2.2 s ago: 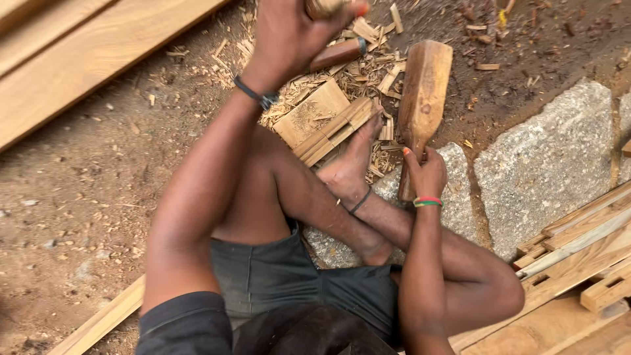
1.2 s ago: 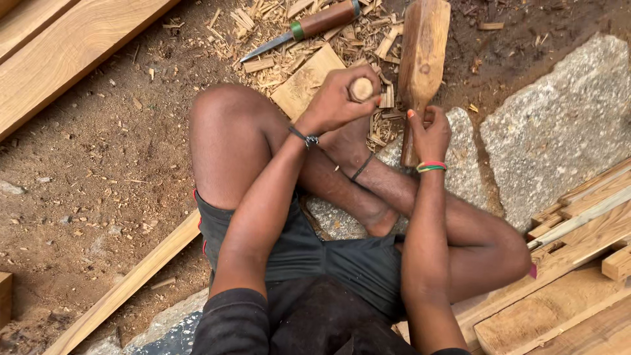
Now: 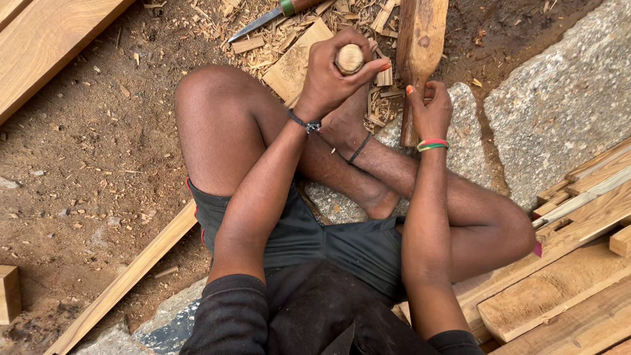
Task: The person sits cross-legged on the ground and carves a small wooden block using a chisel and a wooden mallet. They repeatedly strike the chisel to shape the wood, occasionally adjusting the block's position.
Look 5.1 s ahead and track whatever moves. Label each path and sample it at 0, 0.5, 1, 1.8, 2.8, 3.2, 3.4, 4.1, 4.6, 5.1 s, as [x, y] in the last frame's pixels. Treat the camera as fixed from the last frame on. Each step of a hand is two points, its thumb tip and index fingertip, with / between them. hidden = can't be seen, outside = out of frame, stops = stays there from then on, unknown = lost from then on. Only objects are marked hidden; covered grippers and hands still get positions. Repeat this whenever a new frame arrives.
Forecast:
wide-blade chisel with wooden handle: [349, 61] [360, 66] [344, 50] [340, 50] [356, 53] [363, 54] [364, 65] [369, 106] [355, 89] [351, 68]
wooden mallet: [420, 49] [418, 58] [424, 56] [481, 70] [423, 86] [505, 80] [410, 103] [561, 171] [457, 61] [422, 63]
left hand: [385, 64]/[367, 57] [387, 65]/[374, 60] [377, 50]/[364, 49] [371, 49]/[358, 47] [382, 60]/[369, 46] [385, 60]/[372, 52] [369, 64]/[359, 55] [402, 126]/[404, 107] [404, 85]/[385, 89] [384, 55]/[370, 53]
right hand: [409, 90]/[427, 87] [397, 96]/[420, 95] [412, 92]/[425, 90] [448, 92]/[459, 82] [458, 152]/[493, 145] [466, 151]/[508, 130] [440, 162]/[473, 143] [485, 159]/[521, 156] [429, 104]/[445, 101] [428, 107]/[445, 101]

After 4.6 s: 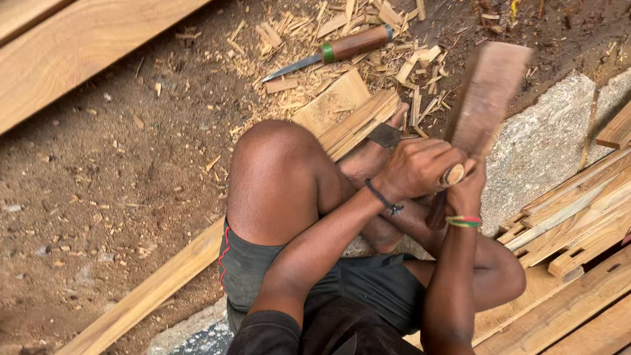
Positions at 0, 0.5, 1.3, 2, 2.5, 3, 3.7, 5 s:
wide-blade chisel with wooden handle: [419, 156] [411, 133] [389, 88] [387, 110] [401, 103] [405, 83] [385, 107] [403, 138]
wooden mallet: [478, 123] [442, 116] [437, 118] [439, 117] [437, 119] [437, 121] [437, 119] [444, 118]
left hand: [469, 162]/[451, 162] [447, 129]/[431, 123] [420, 87]/[406, 86] [416, 109]/[402, 107] [429, 107]/[413, 101] [431, 84]/[412, 79] [415, 105]/[400, 104] [419, 140]/[416, 122]
right hand: [450, 157]/[461, 154] [445, 156]/[457, 151] [439, 153]/[446, 149] [433, 152]/[439, 147] [432, 150]/[439, 146] [431, 151]/[438, 146] [445, 149]/[451, 146] [481, 143]/[454, 104]

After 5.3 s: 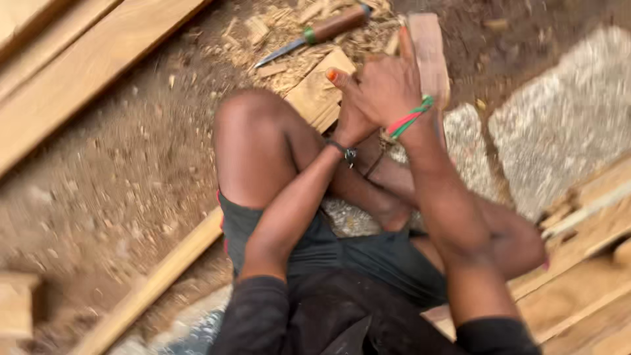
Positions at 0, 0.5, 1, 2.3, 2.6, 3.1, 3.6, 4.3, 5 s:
wide-blade chisel with wooden handle: [377, 109] [393, 129] [375, 113] [366, 111] [370, 111] [386, 117] [375, 91] [372, 119] [391, 121]
left hand: [381, 116]/[373, 104] [429, 143]/[421, 144] [413, 118]/[415, 113] [423, 126]/[418, 108] [412, 119]/[404, 112] [432, 147]/[420, 147] [415, 118]/[408, 117] [403, 119]/[399, 114] [403, 119]/[403, 97]
right hand: [329, 86]/[358, 81] [430, 123]/[406, 120] [396, 85]/[386, 99] [357, 61]/[371, 79] [370, 82]/[371, 87] [409, 121]/[404, 112] [395, 83]/[389, 86] [372, 93]/[383, 94] [396, 107]/[399, 97]

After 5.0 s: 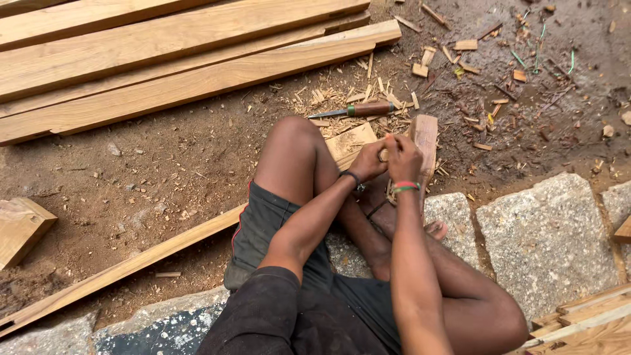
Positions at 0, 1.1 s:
wide-blade chisel with wooden handle: [383, 156] [459, 271]
left hand: [391, 160]/[392, 145] [234, 255]/[213, 224]
right hand: [390, 135]/[391, 136] [446, 277]/[452, 270]

